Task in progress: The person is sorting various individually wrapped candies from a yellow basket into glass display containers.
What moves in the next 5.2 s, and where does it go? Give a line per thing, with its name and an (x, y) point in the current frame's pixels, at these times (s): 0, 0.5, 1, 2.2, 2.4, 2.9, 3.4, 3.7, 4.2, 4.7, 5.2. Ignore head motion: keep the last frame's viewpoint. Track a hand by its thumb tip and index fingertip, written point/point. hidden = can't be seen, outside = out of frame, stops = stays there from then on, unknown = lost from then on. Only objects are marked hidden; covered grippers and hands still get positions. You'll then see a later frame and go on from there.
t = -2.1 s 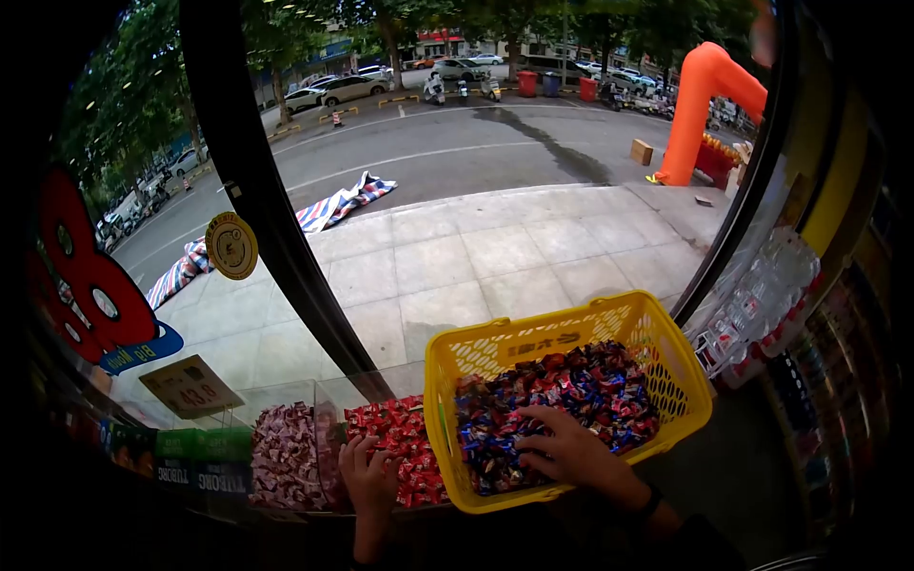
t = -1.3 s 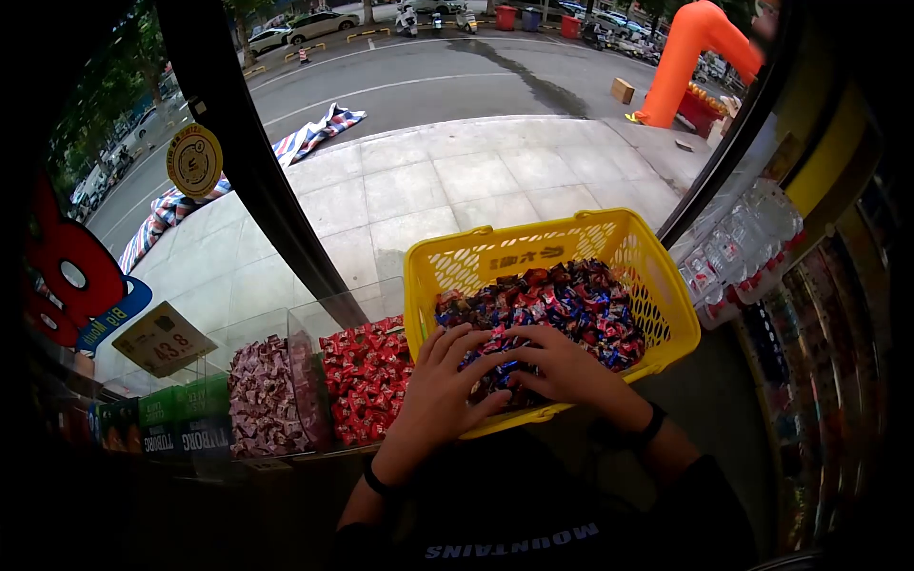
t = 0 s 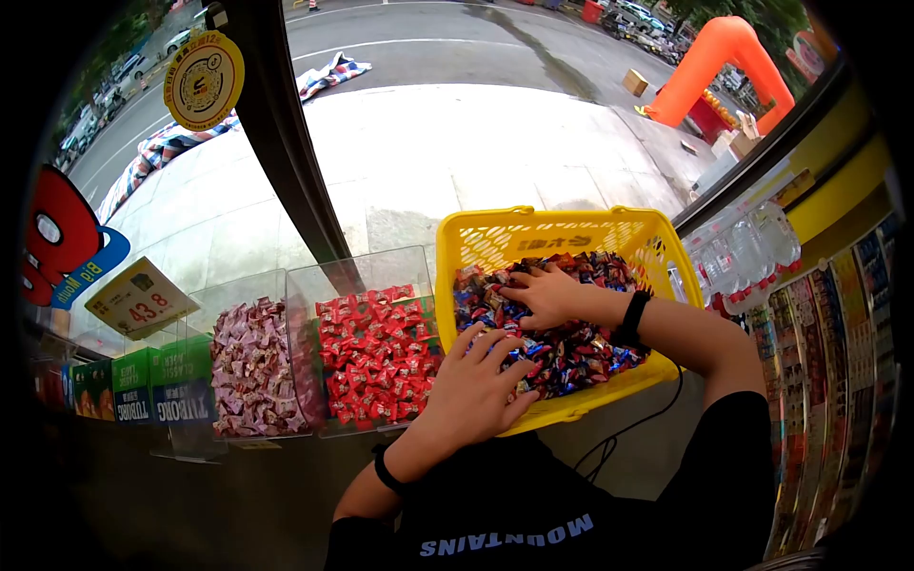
red wrapped candy: hidden hidden hidden (508, 376) (517, 379) (521, 385) (527, 377) (407, 359) hidden hidden hidden
left hand: (532, 393)/(529, 366) (533, 393)/(531, 366) (533, 391)/(530, 363) (516, 384)/(515, 360) (521, 384)/(516, 364) (525, 389)/(519, 371) (508, 384)/(513, 371) (415, 358)/(408, 354) (380, 384)/(374, 380) (361, 380)/(356, 376) (336, 391)/(331, 389)
right hand: (521, 325)/(498, 290) (531, 341)/(501, 313) (545, 304)/(550, 264) (541, 422)/(515, 373) (542, 396)/(534, 364) (533, 387)/(533, 374) (538, 383)/(541, 368) (559, 350)/(561, 337) (549, 359)/(549, 347) (546, 363)/(545, 350) (543, 364)/(542, 352)

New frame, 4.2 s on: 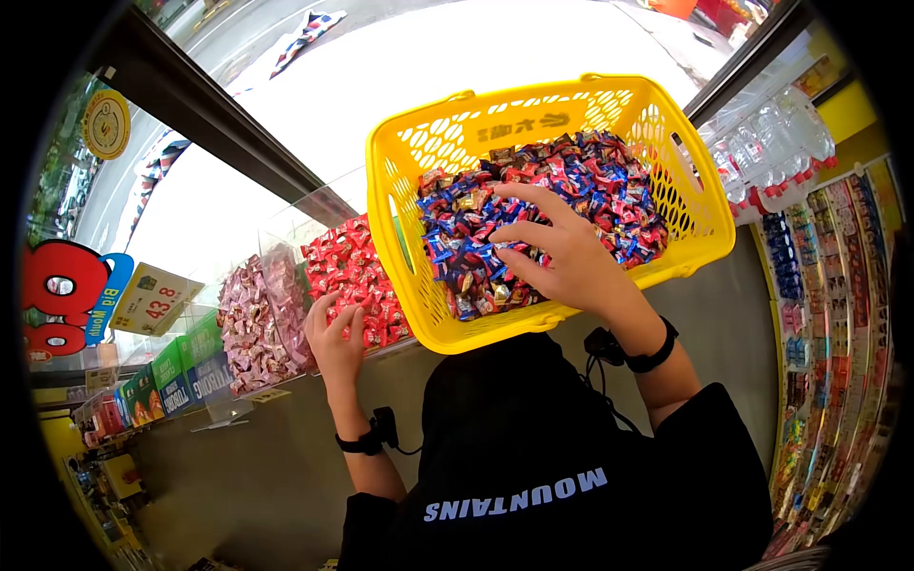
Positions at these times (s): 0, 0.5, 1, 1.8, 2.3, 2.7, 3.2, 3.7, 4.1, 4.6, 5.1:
left hand: (359, 312)/(352, 309) (339, 312)/(335, 308) (317, 327)/(312, 326) (303, 314)/(297, 302) (419, 291)/(410, 258) (456, 304)/(465, 273) (447, 306)/(464, 280) (486, 250)/(519, 196) (667, 174)/(678, 157) (597, 255)/(600, 244) (590, 209)/(591, 207)
right hand: (503, 257)/(501, 243) (501, 262)/(496, 246) (499, 264)/(493, 249) (498, 263)/(492, 244) (561, 255)/(547, 226) (634, 240)/(629, 213) (668, 242)/(670, 219) (678, 211)/(680, 192) (682, 208)/(684, 190) (680, 207)/(683, 185) (683, 205)/(687, 181)

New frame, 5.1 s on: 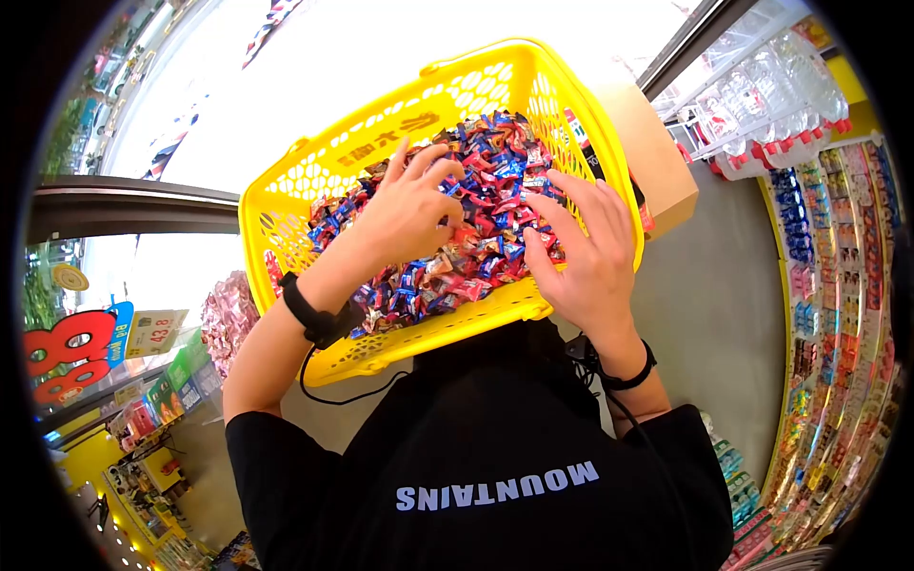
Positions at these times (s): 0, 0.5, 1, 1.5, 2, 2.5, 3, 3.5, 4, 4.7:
red wrapped candy: (463, 233) (502, 248) (507, 278) (346, 296) (277, 335) (295, 317) hidden hidden hidden hidden
left hand: (447, 230)/(448, 228) (478, 251)/(491, 236) (497, 296)/(505, 265) (344, 302)/(331, 296) (280, 333)/(271, 336) (295, 321)/(291, 321) (317, 312)/(314, 310) (332, 301)/(328, 296) (309, 314)/(304, 308) (276, 341)/(269, 336)
right hand: (536, 231)/(536, 200) (510, 257)/(525, 228) (526, 277)/(533, 264) (520, 275)/(517, 260) (523, 239)/(523, 220) (549, 224)/(549, 209) (556, 221)/(559, 207) (546, 226)/(549, 213) (353, 269)/(329, 245) (385, 209)/(382, 202)

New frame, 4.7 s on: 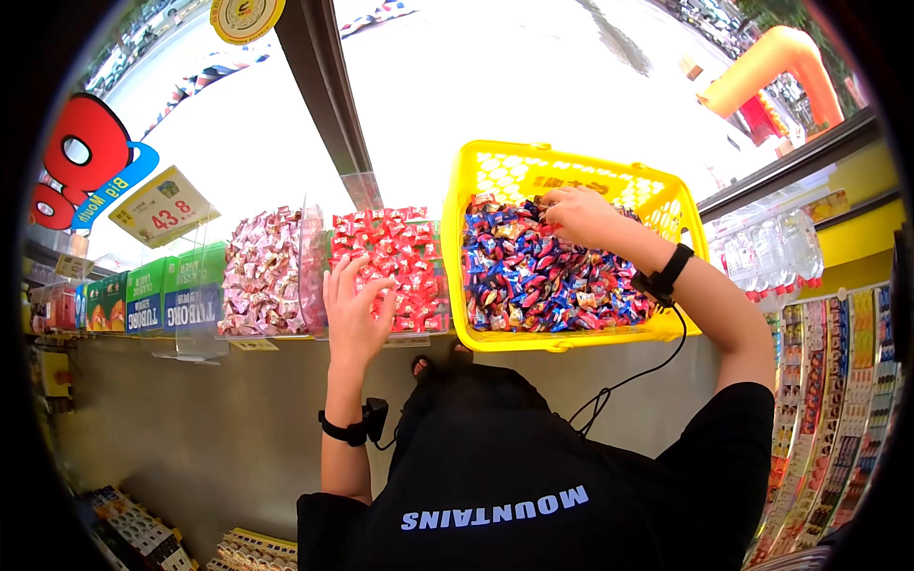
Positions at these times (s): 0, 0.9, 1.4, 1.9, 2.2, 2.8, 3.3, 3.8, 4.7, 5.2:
red wrapped candy: (548, 228) (520, 298) (524, 294) (518, 291) (388, 256) hidden hidden hidden hidden hidden
left hand: (390, 295)/(389, 285) (508, 305)/(511, 291) (514, 301)/(516, 283) (504, 297)/(509, 285) (394, 258)/(381, 254) (407, 284)/(399, 282) (405, 272)/(391, 250) (446, 286)/(445, 250) (574, 288)/(618, 253) (610, 321)/(635, 293)
right hand: (557, 233)/(553, 227) (524, 305)/(528, 289) (527, 304)/(535, 288) (528, 301)/(528, 283) (528, 301)/(529, 284) (525, 299)/(526, 283) (525, 296)/(526, 280) (530, 283)/(531, 270) (676, 298)/(682, 290) (682, 295)/(691, 277)

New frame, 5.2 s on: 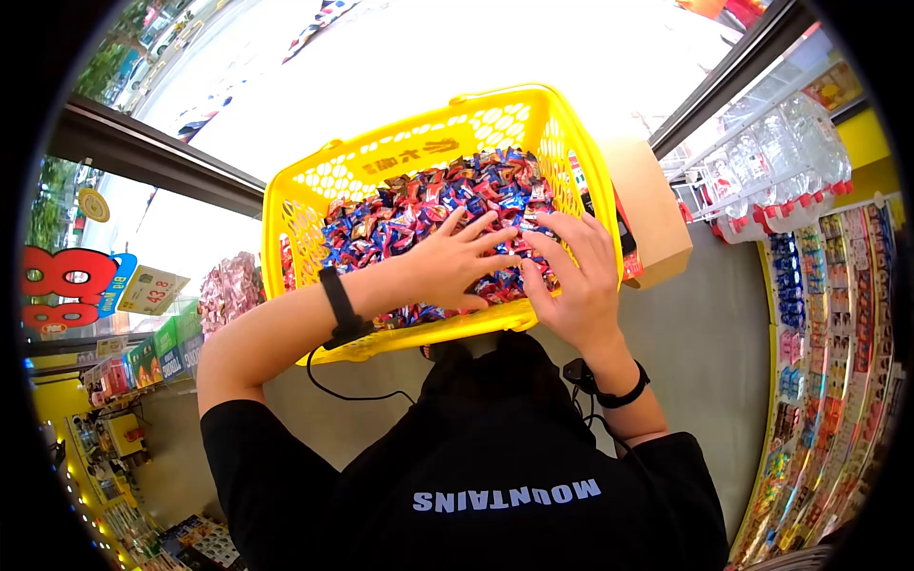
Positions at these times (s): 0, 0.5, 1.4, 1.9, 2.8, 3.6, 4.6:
left hand: (483, 302)/(514, 259) (453, 236)/(483, 207) (487, 289)/(508, 261) (499, 283)/(500, 273) (469, 262)/(468, 239) (489, 275)/(510, 202) (335, 342)/(320, 325)
right hand: (532, 261)/(531, 234) (530, 252)/(532, 221) (529, 252)/(534, 223) (530, 251)/(533, 227) (530, 247)/(536, 225) (471, 285)/(482, 246) (344, 330)/(334, 322)

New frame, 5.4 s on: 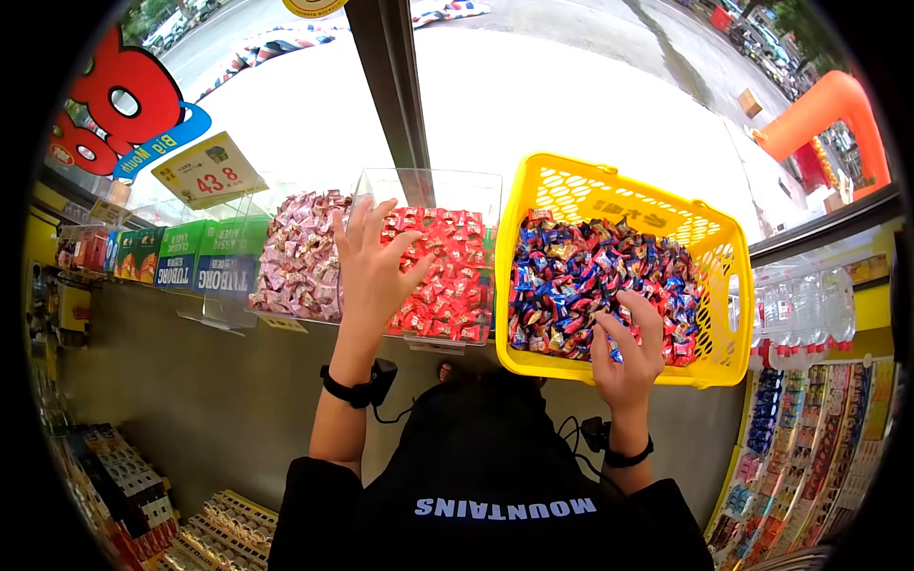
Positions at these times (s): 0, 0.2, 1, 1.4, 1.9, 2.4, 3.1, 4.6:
red wrapped candy: hidden hidden hidden hidden hidden hidden (615, 340) (590, 340)
left hand: (427, 257)/(417, 242) (417, 263)/(406, 249) (431, 264)/(422, 234) (558, 322)/(569, 282) (566, 318)/(574, 291) (566, 316)/(573, 291) (582, 351)/(588, 306) (586, 351)/(593, 323)
right hand: (600, 326)/(601, 314) (601, 324)/(603, 313) (597, 324)/(604, 314) (592, 337)/(604, 326) (709, 298)/(709, 292) (663, 310)/(655, 291) (631, 343)/(639, 336) (610, 343)/(609, 330)

